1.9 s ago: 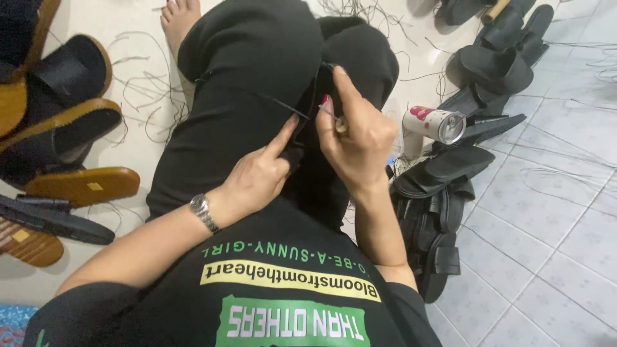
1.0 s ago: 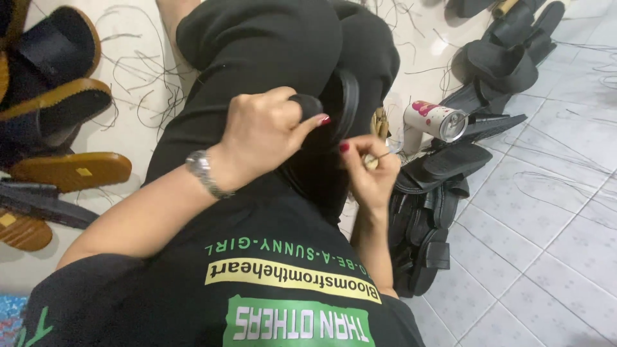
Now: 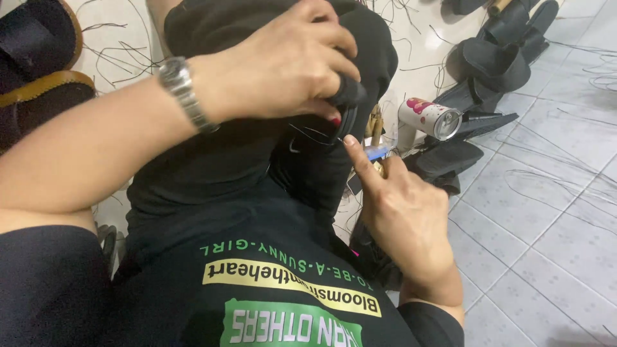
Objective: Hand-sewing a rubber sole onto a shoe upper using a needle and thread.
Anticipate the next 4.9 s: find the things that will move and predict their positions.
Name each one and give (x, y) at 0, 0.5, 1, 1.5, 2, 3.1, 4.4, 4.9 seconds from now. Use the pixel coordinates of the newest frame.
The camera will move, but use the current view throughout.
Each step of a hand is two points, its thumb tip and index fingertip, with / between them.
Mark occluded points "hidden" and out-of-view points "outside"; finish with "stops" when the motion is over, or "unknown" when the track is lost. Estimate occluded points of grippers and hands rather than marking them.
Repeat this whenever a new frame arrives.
wooden-handled sewing awl: (372, 166) (358, 156) (350, 163) (344, 164) (346, 156) (383, 193) (368, 185) (361, 208)
black sewing thread: (310, 133) (310, 133) (310, 133) (289, 127) (268, 122) (334, 171) (334, 161) (334, 174)
left hand: (331, 115)/(315, 95) (340, 108)/(325, 90) (328, 120)/(317, 101) (328, 138)/(291, 124) (311, 175)/(319, 161) (322, 160)/(321, 141) (299, 149)/(284, 148) (318, 153)/(274, 157)
right hand: (376, 177)/(352, 135) (358, 169)/(345, 141) (351, 173)/(346, 149) (341, 169)/(342, 150) (351, 169)/(347, 150) (343, 199)/(348, 191) (335, 180)/(345, 151) (326, 197)/(323, 197)

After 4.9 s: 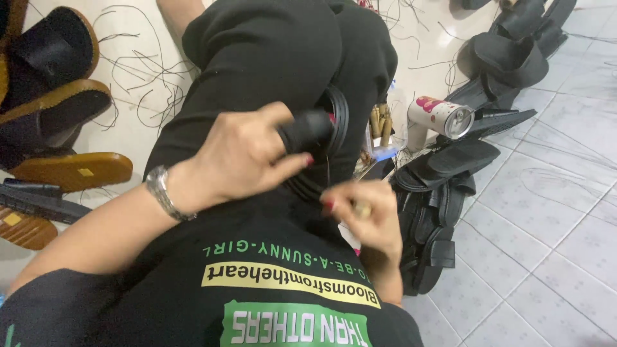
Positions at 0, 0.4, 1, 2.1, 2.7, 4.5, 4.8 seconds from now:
wooden-handled sewing awl: (362, 208) (363, 169) (374, 173) (336, 155) (343, 170) (545, 235) (371, 195)
black sewing thread: (328, 173) (277, 118) hidden hidden (318, 168) (272, 135) (328, 165)
left hand: (315, 154)/(272, 159) outside (326, 152)/(308, 132) (317, 164)/(297, 133) (306, 171)/(308, 161) (59, 22)/(46, 37) (295, 162)/(290, 151)
right hand: (325, 198)/(322, 198) (366, 181)/(355, 155) (370, 185)/(351, 142) (341, 163)/(336, 147) (342, 179)/(344, 162) (591, 234)/(608, 232) (352, 181)/(368, 154)

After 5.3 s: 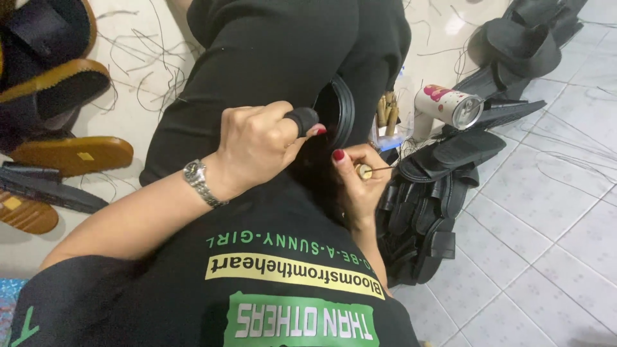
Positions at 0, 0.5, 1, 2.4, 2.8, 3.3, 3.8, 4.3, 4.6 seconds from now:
black rubber-soled sandal: (335, 114) (335, 114) (328, 117) (337, 114) (319, 131) (317, 133) (334, 117) stops
wooden-handled sewing awl: (364, 172) (365, 173) (370, 171) (360, 157) (346, 163) (329, 164) (346, 161) (341, 161) (341, 164)
black sewing thread: (330, 145) (277, 121) hidden hidden hidden hidden (308, 126) (310, 124) (319, 155)
left hand: (310, 129)/(277, 145) (73, 16)/(49, 3) (312, 152)/(306, 117) (328, 141)/(319, 117) (309, 154)/(296, 133) (309, 152)/(295, 132) (296, 189)/(313, 155) (289, 162)/(302, 150) (305, 165)/(313, 155)
right hand: (333, 158)/(333, 165) (364, 185)/(356, 156) (372, 178)/(346, 140) (362, 168)/(347, 139) (351, 174)/(344, 150) (337, 171)/(329, 151) (345, 170)/(346, 152) (346, 170)/(344, 157) (360, 186)/(344, 161)

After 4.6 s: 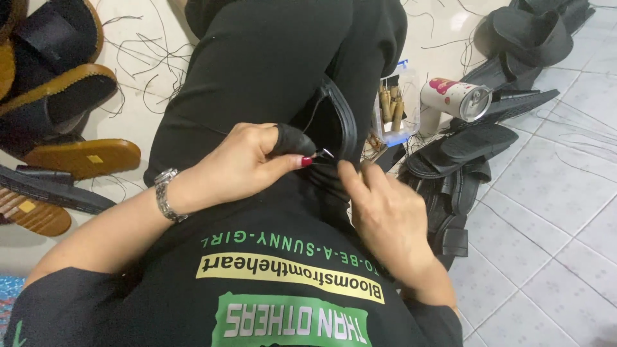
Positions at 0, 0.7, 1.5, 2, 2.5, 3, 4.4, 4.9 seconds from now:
black rubber-soled sandal: (333, 120) (330, 115) (324, 120) (324, 120) (324, 120) (320, 81) (331, 106) (336, 109)
wooden-handled sewing awl: (341, 164) (366, 193) (362, 206) (366, 204) (554, 193) (352, 141) (361, 168) (366, 166)
black sewing thread: (318, 154) (329, 173) (312, 145) (307, 159) (278, 121) (262, 110) (268, 117) (233, 105)
left hand: (303, 165)/(312, 154) (319, 157)/(326, 128) (291, 139)/(286, 137) (289, 165)/(288, 142) (50, 14)/(26, 2) (311, 141)/(303, 147) (99, 19)/(75, 11) (321, 147)/(321, 117)
right hand: (360, 186)/(344, 160) (336, 186)/(362, 151) (332, 191)/(331, 189) (337, 199)/(323, 194) (541, 173)/(573, 166) (339, 116)/(343, 82) (362, 177)/(352, 150) (365, 170)/(349, 147)

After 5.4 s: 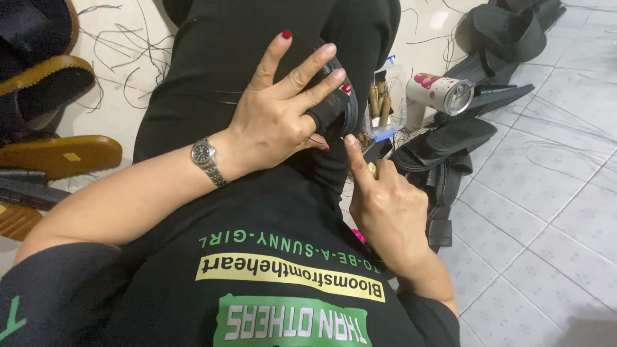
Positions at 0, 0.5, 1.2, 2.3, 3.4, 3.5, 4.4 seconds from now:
black rubber-soled sandal: (339, 104) (336, 108) (324, 99) (324, 104) stops
wooden-handled sewing awl: (369, 169) (357, 161) (344, 153) (377, 197) (460, 212) (548, 219) (360, 207)
black sewing thread: (229, 103) (229, 103) (311, 149) (331, 172) (267, 96) (273, 113) (327, 169)
left hand: (329, 136)/(314, 120) (324, 146)/(306, 125) (303, 143)/(281, 144) (316, 155)/(323, 126) (184, 58)/(174, 35) outside (317, 142)/(270, 148)
right hand: (366, 176)/(352, 136) (356, 169)/(350, 143) (350, 168)/(348, 145) (339, 196)/(346, 188) (463, 180)/(468, 191) (544, 193)/(557, 202) (321, 197)/(318, 190)

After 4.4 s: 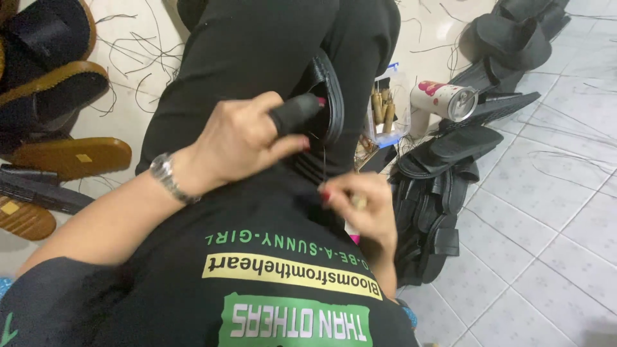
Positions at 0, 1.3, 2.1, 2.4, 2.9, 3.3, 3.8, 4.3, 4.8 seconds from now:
black rubber-soled sandal: (323, 101) (325, 101) (319, 98) (317, 95) (311, 103) (320, 101) stops
wooden-handled sewing awl: (358, 201) (354, 154) (331, 156) (338, 148) (378, 196) (375, 189) (368, 173) (571, 229) (351, 173)
black sewing thread: (324, 164) (307, 142) (264, 128) (243, 120) (337, 168) (333, 169) (327, 159) (253, 92) (314, 153)
left hand: (313, 137)/(267, 143) (322, 140)/(298, 125) (310, 150)/(293, 129) (292, 169)/(307, 153) (304, 163)/(314, 141) (307, 151)/(314, 128) (301, 146)/(295, 144) (156, 34)/(135, 48) (310, 137)/(278, 144)
right hand: (318, 192)/(316, 185) (353, 163)/(340, 139) (339, 166)/(335, 143) (344, 162)/(342, 142) (385, 211)/(366, 178) (335, 194)/(343, 190) (349, 175)/(339, 170) (576, 202)/(582, 208) (323, 163)/(325, 165)

